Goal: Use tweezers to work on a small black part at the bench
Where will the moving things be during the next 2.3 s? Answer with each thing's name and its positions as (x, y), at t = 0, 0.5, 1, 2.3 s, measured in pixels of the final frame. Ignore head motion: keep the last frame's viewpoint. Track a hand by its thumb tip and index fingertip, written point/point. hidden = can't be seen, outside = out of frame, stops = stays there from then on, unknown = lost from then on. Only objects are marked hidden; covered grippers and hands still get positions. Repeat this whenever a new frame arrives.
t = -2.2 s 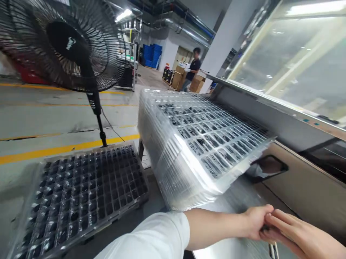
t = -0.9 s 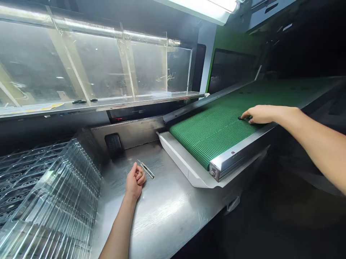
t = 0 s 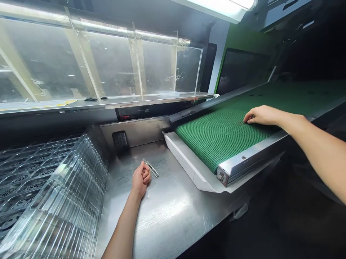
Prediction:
right hand: (247, 122)/(244, 123) (247, 122)/(243, 124) (227, 119)/(228, 121) (159, 172)/(159, 175)

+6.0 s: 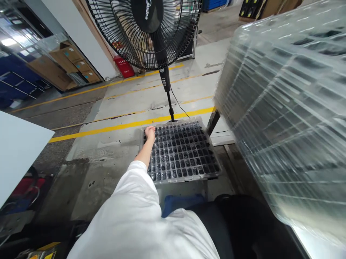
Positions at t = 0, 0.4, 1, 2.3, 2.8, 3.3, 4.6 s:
left hand: (155, 127)/(154, 126) (217, 182)/(224, 187) unknown

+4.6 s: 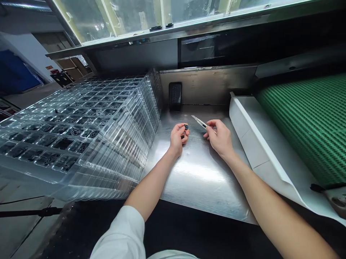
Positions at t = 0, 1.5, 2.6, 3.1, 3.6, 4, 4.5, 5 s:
slim silver metal blade tool: (201, 123) (197, 135) (200, 133) (200, 133) (201, 133) (205, 130) (204, 132) (207, 128)
small black plastic part: (186, 127) (187, 128) (190, 127) (191, 128) (190, 128) (191, 128) (197, 132) (195, 131)
left hand: (186, 125)/(186, 125) (189, 126)/(188, 125) (191, 125)/(189, 125) (191, 124)/(190, 124) (191, 125)/(190, 125) (193, 126)/(192, 126) (199, 129)/(198, 131) (196, 128)/(196, 130)
right hand: (208, 127)/(207, 126) (194, 132)/(195, 139) (196, 130)/(199, 138) (197, 130)/(199, 138) (197, 130)/(200, 138) (200, 127)/(201, 134) (200, 131)/(205, 139) (203, 129)/(201, 129)

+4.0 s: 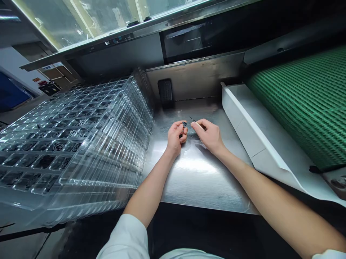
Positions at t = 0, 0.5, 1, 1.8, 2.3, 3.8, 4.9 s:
slim silver metal blade tool: (198, 125) (198, 127) (201, 123) (189, 135) (194, 132) (201, 122) hidden
small black plastic part: (184, 125) (190, 128) (188, 127) (180, 134) (182, 132) (190, 125) (189, 126)
left hand: (185, 123)/(185, 123) (192, 126)/(192, 127) (189, 124)/(189, 126) (179, 125)/(179, 127) (180, 126)/(179, 128) (191, 124)/(193, 122) (189, 127)/(195, 123)
right hand: (192, 123)/(195, 129) (193, 127)/(199, 134) (196, 124)/(195, 124) (184, 136)/(181, 132) (186, 132)/(188, 132) (192, 125)/(193, 130) unknown

